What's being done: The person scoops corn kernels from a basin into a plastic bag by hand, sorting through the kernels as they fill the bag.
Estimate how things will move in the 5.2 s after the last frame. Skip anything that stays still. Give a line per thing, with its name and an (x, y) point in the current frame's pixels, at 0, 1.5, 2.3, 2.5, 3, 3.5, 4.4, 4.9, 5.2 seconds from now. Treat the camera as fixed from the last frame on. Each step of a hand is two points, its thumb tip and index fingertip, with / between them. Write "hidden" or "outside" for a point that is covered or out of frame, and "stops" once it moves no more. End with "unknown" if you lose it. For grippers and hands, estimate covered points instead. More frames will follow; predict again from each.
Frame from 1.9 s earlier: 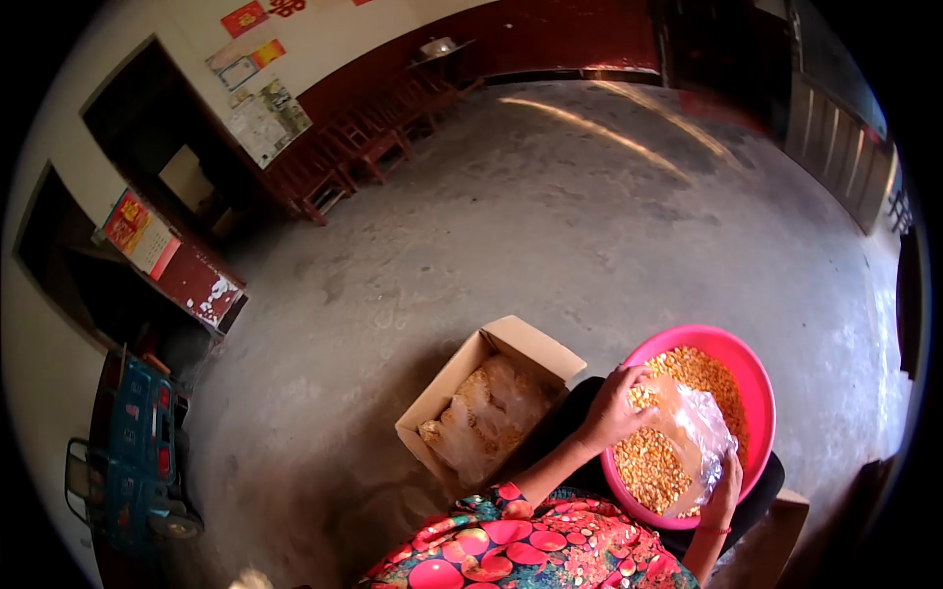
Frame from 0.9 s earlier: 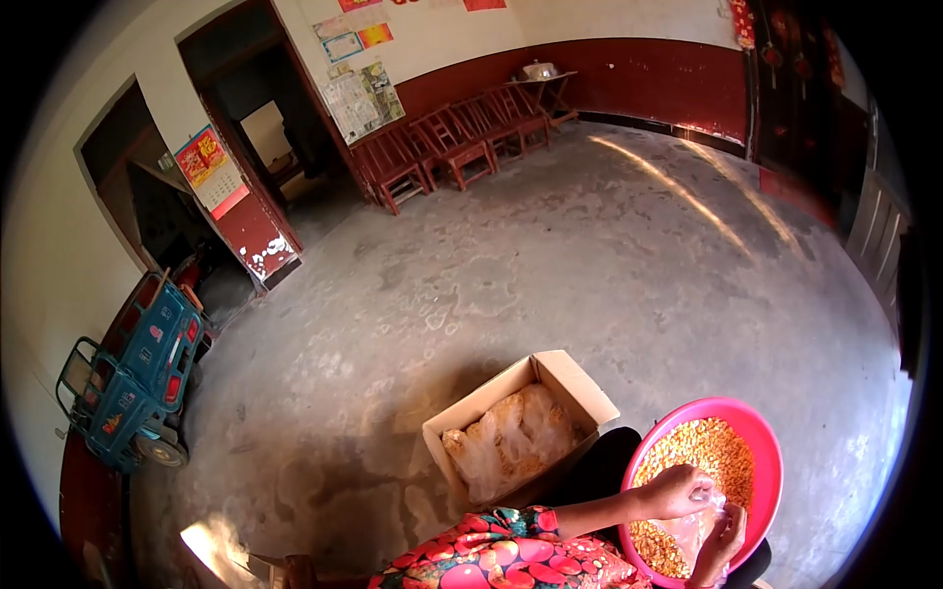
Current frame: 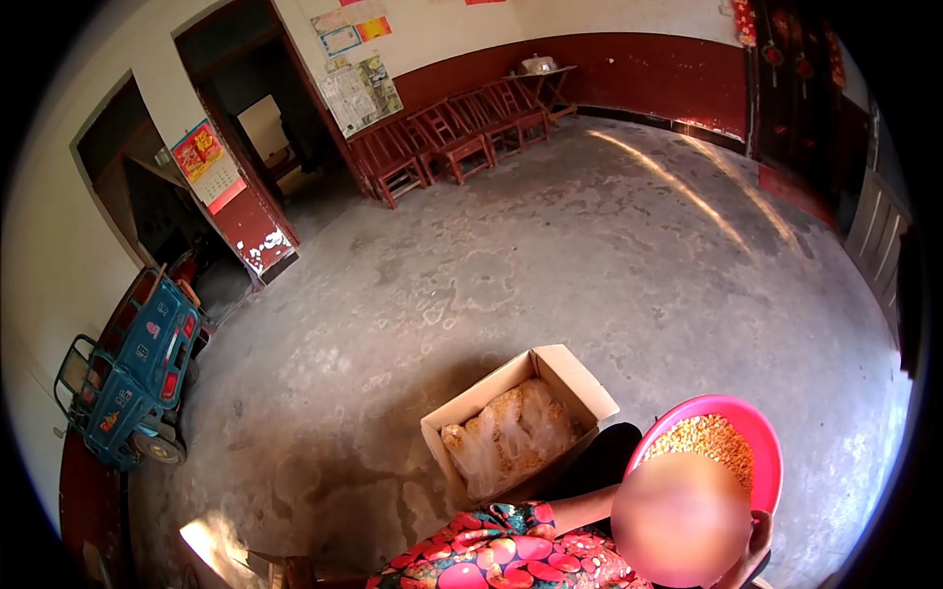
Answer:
clear plastic bag: hidden (696, 505) (683, 524) (679, 525) (699, 505) (724, 518) (703, 500) (691, 511) (686, 511)
left hand: (690, 519)/(685, 520) (688, 472)/(704, 450) (662, 510)/(668, 509) (659, 512)/(668, 513) (681, 484)/(704, 473) (681, 507)/(711, 482) (676, 475)/(698, 454) (665, 497)/(684, 500) (672, 492)/(684, 494)
right hand: (750, 522)/(754, 515) (687, 529)/(714, 497) (725, 458)/(727, 444) (692, 466)/(692, 449) (750, 455)/(743, 462) (707, 491)/(698, 490) (715, 525)/(729, 501) (748, 484)/(755, 470) (724, 496)/(728, 487)

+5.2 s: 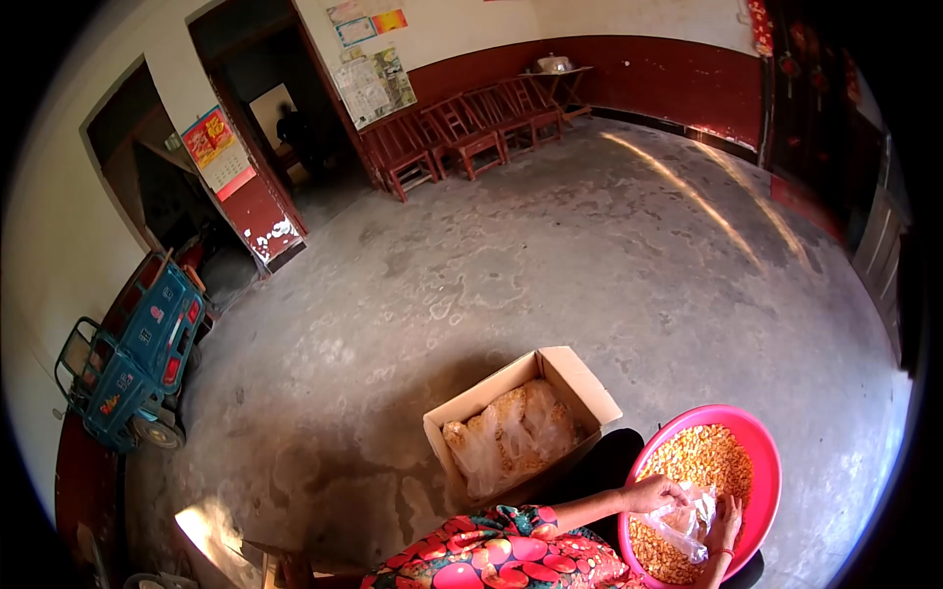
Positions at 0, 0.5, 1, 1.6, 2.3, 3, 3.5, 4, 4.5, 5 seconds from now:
clear plastic bag: (685, 520) (690, 516) (711, 529) (698, 511) (685, 518) stops
left hand: (673, 501)/(684, 503) (673, 506)/(693, 495) (673, 534)/(706, 478) (662, 485)/(686, 449) (592, 413)/(590, 388) (504, 445)/(501, 446) (497, 459)/(498, 457) (492, 472)/(492, 452) (513, 455)/(514, 447) (498, 473)/(501, 470)
right hand: (722, 507)/(726, 498) (767, 495)/(760, 496) (695, 498)/(688, 504) (708, 521)/(730, 496) (692, 529)/(704, 510) stops

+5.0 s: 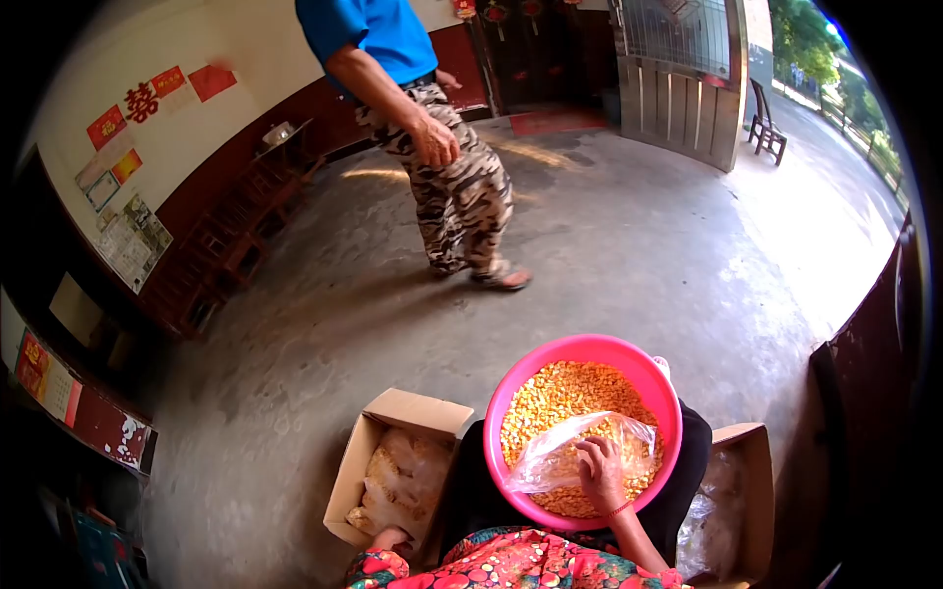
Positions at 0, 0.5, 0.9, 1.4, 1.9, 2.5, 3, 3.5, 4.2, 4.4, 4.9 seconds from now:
clear plastic bag: (581, 454) (580, 452) (579, 451) (594, 398) (604, 399) (593, 398) stops
left hand: (410, 526)/(412, 521) (511, 436)/(495, 398) (533, 467)/(535, 451) (542, 396)/(539, 383) (547, 393)/(546, 387) (534, 430)/(525, 401) (530, 441)/(530, 414) (410, 503)/(395, 488) (441, 406)/(434, 390) (528, 416)/(505, 384) (542, 418)/(541, 409)
right hand: (588, 462)/(583, 447) (589, 465)/(583, 446) (624, 439)/(633, 409) (657, 364)/(652, 361) (545, 467)/(538, 458) (544, 477)/(534, 464) unknown

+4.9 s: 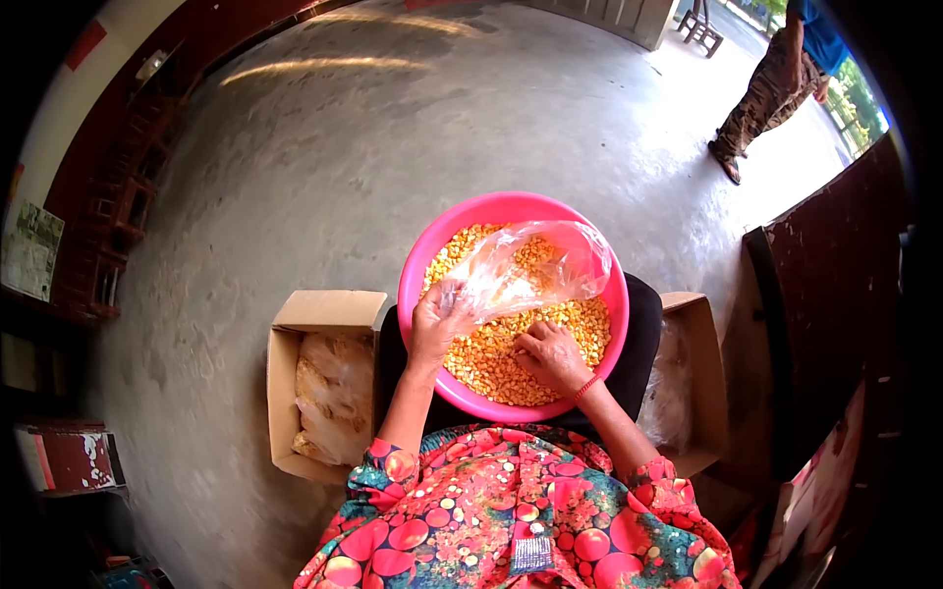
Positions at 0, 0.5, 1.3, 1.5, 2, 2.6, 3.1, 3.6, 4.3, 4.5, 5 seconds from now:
left hand: (466, 297)/(463, 286) (337, 353)/(309, 346) (318, 419)/(295, 416) (320, 439)/(298, 437) (315, 390)/(292, 381) (454, 277)/(456, 270) (468, 284)/(466, 277) (478, 295)/(469, 287) (478, 291)/(467, 270) (476, 290)/(467, 271) (456, 283)/(468, 278)
right hand: (524, 354)/(525, 344) (524, 330)/(524, 328) (552, 236)/(543, 243) (540, 234)/(531, 237) (498, 352)/(488, 343) (496, 367)/(501, 361) (519, 318)/(512, 335) (495, 282)/(489, 265) (504, 367)/(495, 358) (504, 373)/(504, 366) (518, 310)/(516, 329)

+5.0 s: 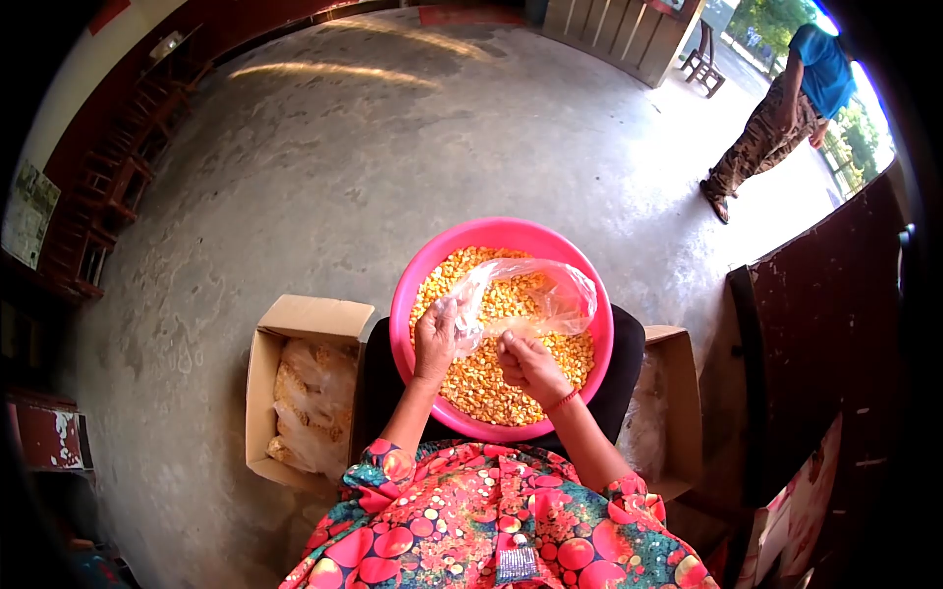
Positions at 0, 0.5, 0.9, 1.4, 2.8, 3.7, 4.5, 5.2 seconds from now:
clear plastic bag: (519, 300) (517, 300) (516, 298) (516, 301) (495, 305) (495, 305) (510, 303) (520, 311)
left hand: (451, 302)/(462, 298) (457, 306)/(463, 327) (456, 303)/(463, 325) (454, 304)/(464, 315) (317, 415)/(310, 412) (306, 384)/(306, 377) (467, 320)/(455, 297) (459, 309)/(468, 312)
right hand: (509, 332)/(506, 351) (515, 272)/(505, 272) (517, 312)/(506, 304) (491, 386)/(489, 379) (781, 503)/(783, 499) (676, 407)/(675, 396) (583, 376)/(583, 363) (510, 359)/(509, 359)

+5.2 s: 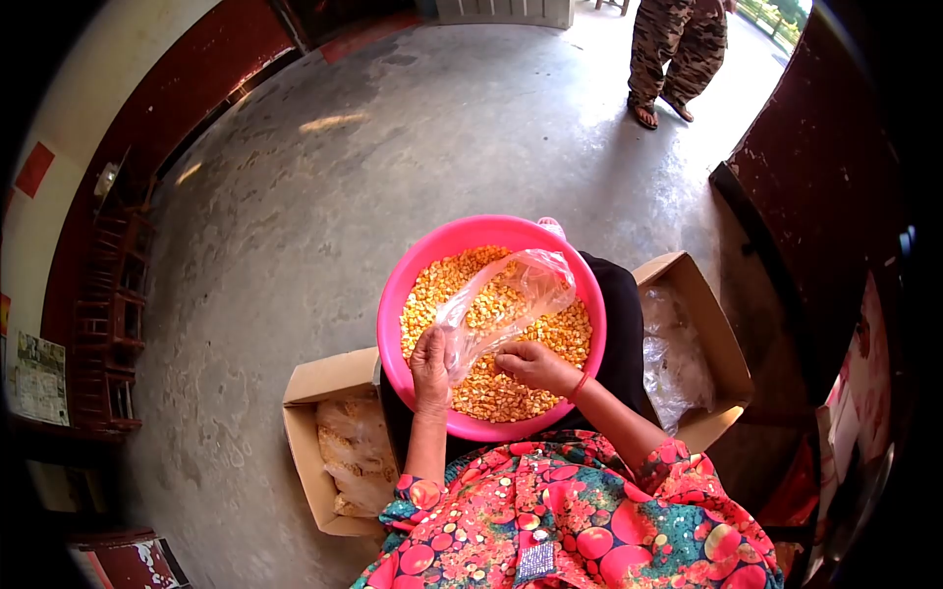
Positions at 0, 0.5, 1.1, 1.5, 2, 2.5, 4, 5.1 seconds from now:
clear plastic bag: (501, 305) (503, 304) (494, 307) (495, 306) (492, 305) (495, 306) (481, 316) (489, 304)
left hand: (433, 330)/(443, 329) (436, 333)/(446, 326) (437, 335)/(433, 330) (437, 333)/(436, 327) (435, 335)/(431, 330) (449, 329)/(437, 306) (386, 370)/(355, 345) (413, 306)/(434, 311)
right hand: (499, 358)/(500, 357) (486, 306)/(477, 301) (492, 400)/(494, 392) (495, 349)/(492, 362) (475, 295)/(464, 293) (474, 392)/(465, 385) (482, 290)/(473, 296) (490, 365)/(494, 365)

